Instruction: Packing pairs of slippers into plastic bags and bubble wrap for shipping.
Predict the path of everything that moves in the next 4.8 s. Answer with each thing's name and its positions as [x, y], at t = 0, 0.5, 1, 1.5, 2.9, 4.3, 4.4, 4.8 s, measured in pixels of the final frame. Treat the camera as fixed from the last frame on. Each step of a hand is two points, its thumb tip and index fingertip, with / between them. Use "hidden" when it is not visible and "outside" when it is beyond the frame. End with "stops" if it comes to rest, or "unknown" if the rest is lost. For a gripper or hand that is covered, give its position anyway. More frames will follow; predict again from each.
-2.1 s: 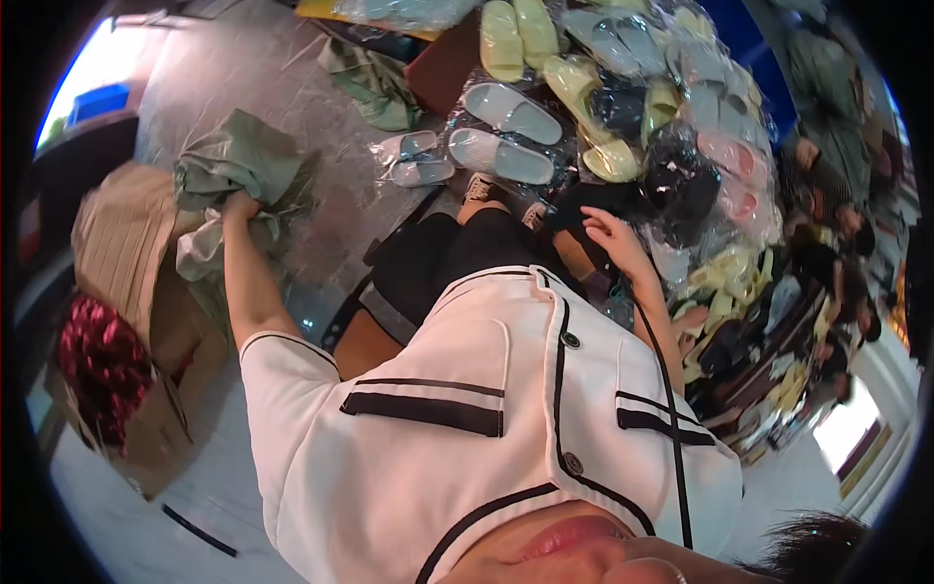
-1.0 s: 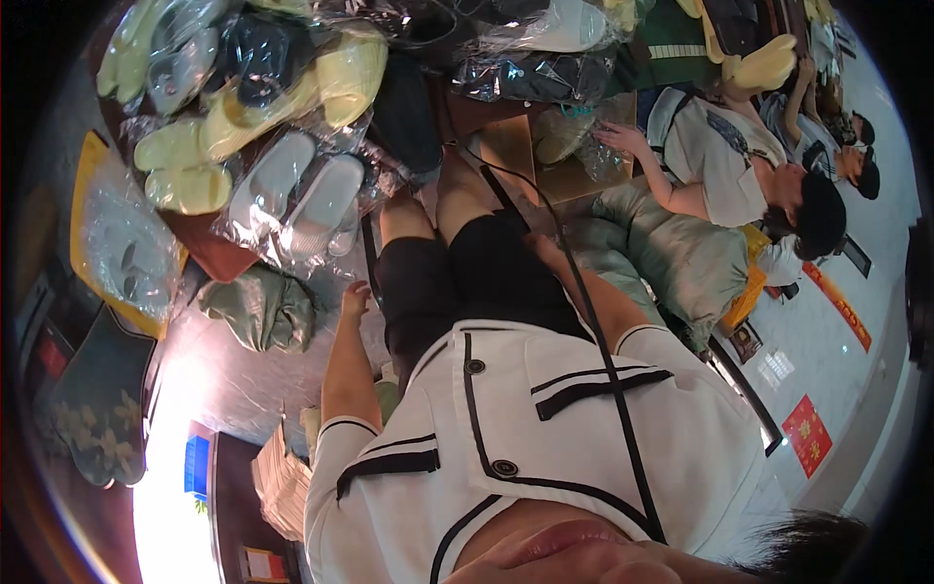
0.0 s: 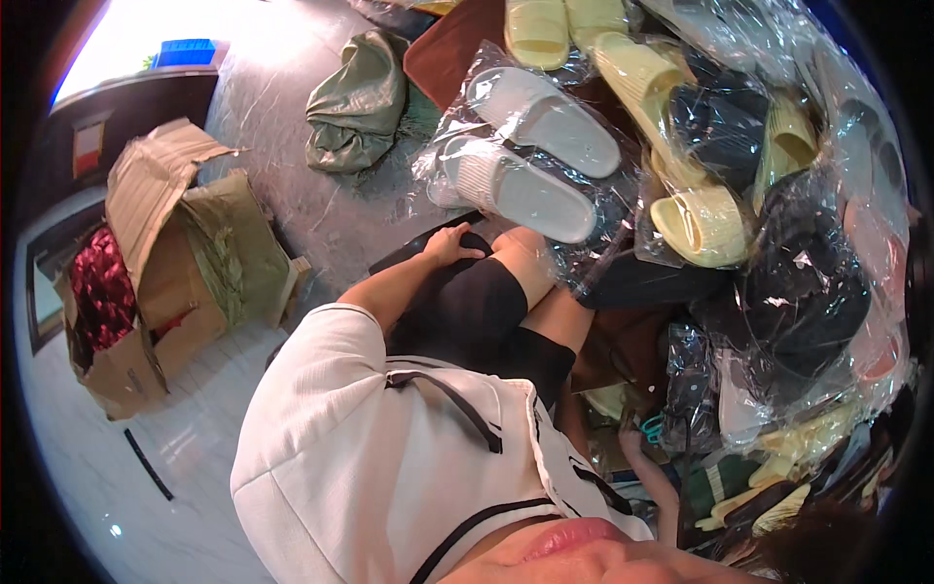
bagged pair of white slippers: [441, 175] [441, 175] [439, 173] [450, 182] [383, 66] [626, 435] stops
stack of clear plastic bags: hidden hidden hidden hidden hidden [714, 464] [709, 468] [615, 383]
left hand: [482, 256]/[466, 230] [489, 222]/[482, 217] [454, 183]/[455, 169] [454, 186]/[448, 168] [324, 70]/[304, 52] [597, 355]/[638, 305] [601, 358]/[648, 299] [573, 307]/[599, 268]
right hand: [599, 378]/[604, 367] [598, 362]/[601, 352] [591, 378]/[595, 373] [575, 405]/[577, 399] [584, 402]/[590, 397] [656, 439]/[662, 442] [636, 429]/[643, 432] [473, 351]/[476, 335]

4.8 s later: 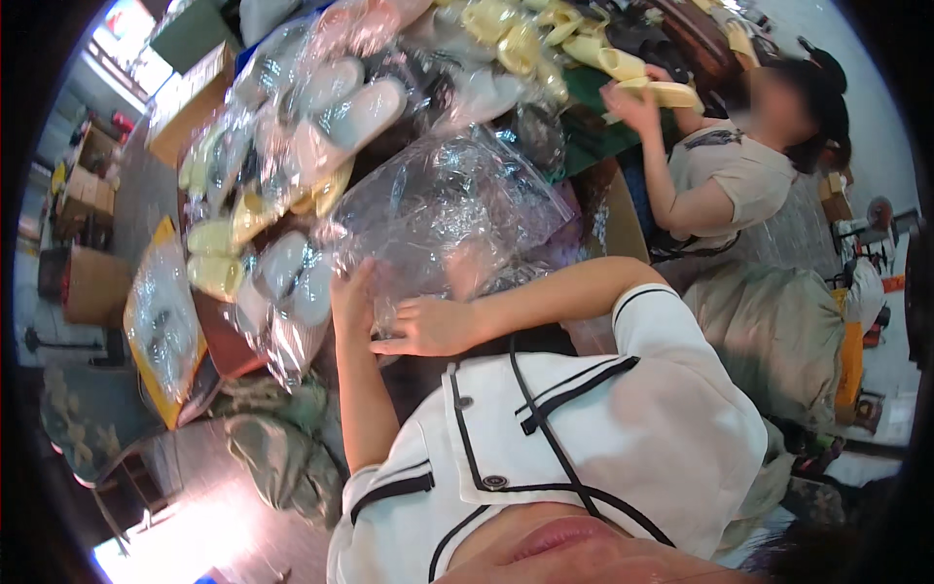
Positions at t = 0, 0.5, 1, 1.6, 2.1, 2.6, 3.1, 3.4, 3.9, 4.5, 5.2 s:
stack of clear plastic bags: [445, 219] [431, 292] [424, 289] [435, 277] [436, 283] [440, 296] [448, 317] [451, 308] [450, 307] [452, 309] [486, 356]
pair of white slippers: [289, 299] [289, 299] [289, 299] [289, 299] [289, 299] [289, 299] [289, 299] [289, 299] [293, 294] [261, 273] [446, 293]
clear plastic bag: [289, 304] [289, 304] [289, 304] [289, 304] [289, 304] [289, 304] [289, 304] [289, 304] [300, 286] [275, 279] [450, 295]
left hand: [370, 259]/[355, 244] [374, 337]/[355, 308] [333, 313]/[344, 303] [320, 290]/[338, 281] [359, 306]/[316, 302] [376, 322]/[340, 306] [387, 326]/[358, 304] [373, 329]/[350, 309] [263, 346]/[277, 347] [205, 348]/[195, 329] [391, 352]/[388, 334]
right hand: [414, 357]/[385, 346] [490, 334]/[438, 323] [480, 319]/[454, 307] [479, 325]/[463, 329] [479, 334]/[462, 333] [512, 278]/[502, 248] [510, 298]/[473, 265] [492, 334]/[435, 328] [489, 337]/[434, 323] [488, 339]/[435, 325] [493, 284]/[473, 262]

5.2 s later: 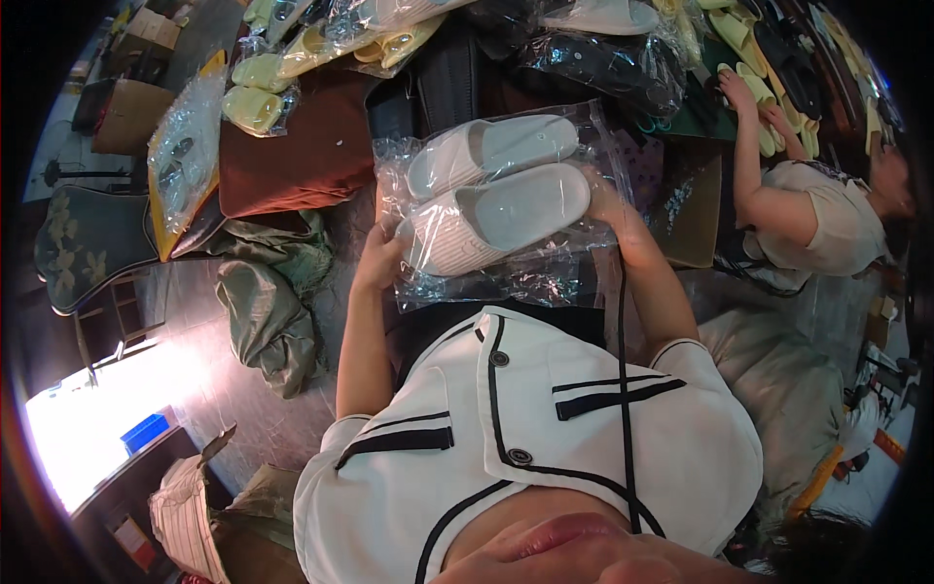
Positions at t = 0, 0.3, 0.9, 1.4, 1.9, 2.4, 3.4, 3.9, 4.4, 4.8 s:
bagged pair of white slippers: outside outside outside outside outside outside outside outside outside [301, 40]
stack of clear plastic bags: [504, 280] [504, 280] [504, 280] [504, 280] [504, 280] [504, 280] [477, 210] [492, 210] [477, 204] [489, 222]
pair of white slippers: [493, 193] [488, 197] [481, 196] [494, 197] [624, 176] [724, 56] [705, 37] stops
clear plastic bag: [496, 197] [487, 199] [465, 200] [479, 199] [470, 186] [481, 201] hidden hidden hidden hidden
pair of yellow slippers: hidden hidden hidden [697, 24] [697, 24] [697, 24] [697, 24] [697, 24] outside outside
clear plastic bag: hidden hidden hidden [696, 27] [696, 27] [696, 27] [696, 27] [696, 27] [613, 2] outside
left hand: [407, 237]/[411, 216] [419, 242]/[415, 214] [393, 211]/[390, 214] [390, 218]/[388, 214] [379, 222]/[378, 212] [371, 236]/[354, 201] [487, 257]/[512, 203] [523, 253]/[545, 205] [489, 199]/[503, 155] [384, 150]/[365, 102]
right hand: [549, 204]/[536, 171] [642, 157]/[637, 148] [553, 181]/[544, 136] [551, 188]/[536, 151] [685, 200]/[691, 175] [746, 116]/[746, 104] outside outside [638, 15]/[668, 23] [614, 11]/[626, 5]

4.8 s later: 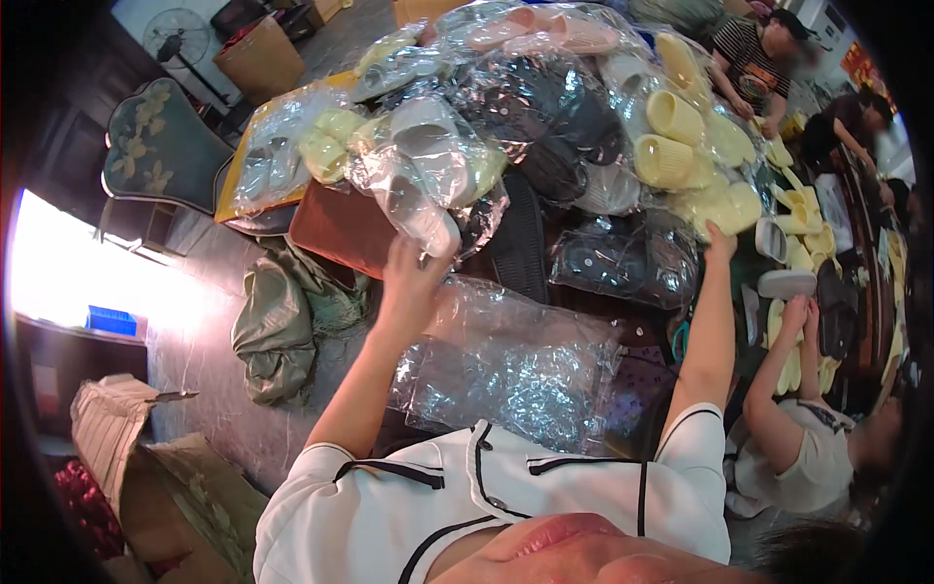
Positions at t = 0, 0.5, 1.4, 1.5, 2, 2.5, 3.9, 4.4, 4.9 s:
pair of yellow slippers: [722, 207] [768, 135] [520, 316] [525, 303] [521, 302] [508, 290] [509, 323] [516, 332] [588, 338]
clear plastic bag: [718, 210] [772, 148] [510, 347] [518, 330] [514, 321] [481, 311] [482, 363] [488, 377] [481, 321]
left hand: [450, 291]/[454, 244] [433, 256]/[420, 221] [420, 292]/[418, 266] [425, 282]/[420, 257] [454, 318]/[448, 286] [459, 288]/[455, 271] [445, 288]/[448, 286] [436, 285]/[438, 289] [387, 275]/[385, 277]
right hand: [704, 218]/[716, 213] [722, 160]/[736, 147] [626, 302]/[631, 280] [644, 294]/[647, 271] [610, 298]/[600, 283] [587, 293]/[609, 236] [571, 364]/[592, 276] [560, 386]/[598, 294] [622, 375]/[635, 321]

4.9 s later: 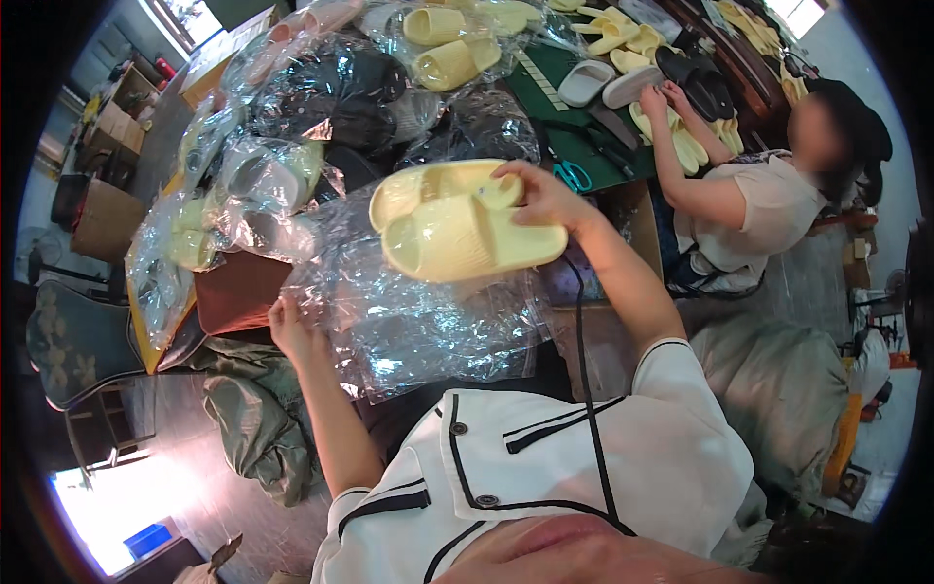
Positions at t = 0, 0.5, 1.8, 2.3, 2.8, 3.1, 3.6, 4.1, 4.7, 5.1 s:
stack of clear plastic bags: [445, 333] [445, 333] [419, 324] [426, 314] [439, 312] [434, 309] [445, 313] [451, 336] stops
pair of yellow slippers: [464, 219] [615, 61] [549, 92] stops
clear plastic bag: [372, 270] [403, 271] [405, 306] hidden hidden hidden hidden hidden hidden hidden
pair of black slippers: [482, 128] [482, 128] [482, 128] [482, 128] [482, 128] [482, 128] [459, 149] [470, 90] [412, 251] [410, 259]
clear plastic bag: [482, 128] [482, 128] [482, 128] [482, 128] [482, 128] [482, 128] [459, 149] [472, 109] [418, 252] [419, 253]
left hand: [286, 296]/[287, 299] [314, 324]/[303, 317] [362, 361]/[350, 327] [324, 372]/[319, 343] [386, 300]/[374, 276] [381, 301]/[368, 278] [402, 327]/[397, 289] [362, 315]/[343, 270] [358, 281]/[369, 273] [358, 290]/[363, 284]
right hand: [513, 225]/[493, 179] [624, 80]/[636, 62] [452, 294]/[413, 279] [493, 336]/[456, 286] [493, 343]/[469, 294] [488, 334]/[467, 288] [445, 162]/[450, 174] [525, 90]/[514, 71] [399, 191]/[392, 180] [489, 170]/[486, 167]

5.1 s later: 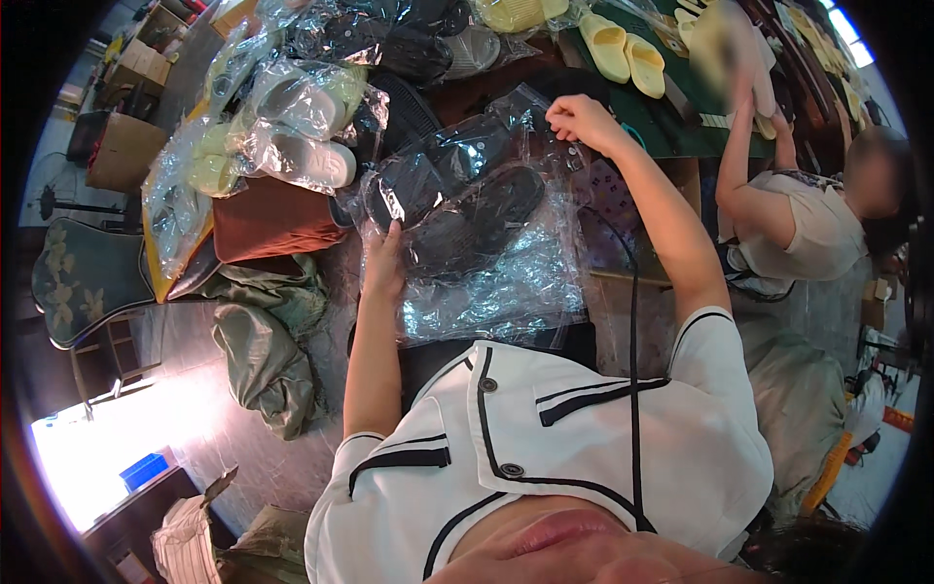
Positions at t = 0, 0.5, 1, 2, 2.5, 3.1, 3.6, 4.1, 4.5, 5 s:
stack of clear plastic bags: [493, 292] [493, 292] [493, 292] [493, 292] [493, 292] [453, 263] [455, 266] [450, 257] [456, 257] [471, 252]
pair of black slippers: [455, 197] [453, 198] [463, 195] [634, 116] [664, 35] [622, 57] [622, 57] [622, 57] [622, 57] hidden
clear plastic bag: [464, 193] [462, 198] [471, 196] [478, 184] [462, 227] [459, 236] hidden hidden hidden hidden
single black slipper: [409, 114] [409, 114] [409, 114] [409, 114] [409, 114] [409, 114] [409, 114] [408, 125] [433, 101] outside
left hand: [393, 223]/[398, 217] [383, 225]/[386, 211] [386, 226]/[388, 211] [378, 222]/[397, 216] [359, 230]/[366, 227] [426, 271]/[413, 222] [421, 304]/[412, 249] [440, 301]/[449, 246] stops
right hand: [551, 119]/[548, 115] [539, 156]/[514, 136] [508, 193]/[486, 131] [677, 141]/[675, 109] [683, 67]/[689, 61] [528, 273]/[478, 223] [539, 304]/[502, 287] [422, 139]/[433, 115] [465, 110]/[466, 76] [598, 4]/outside

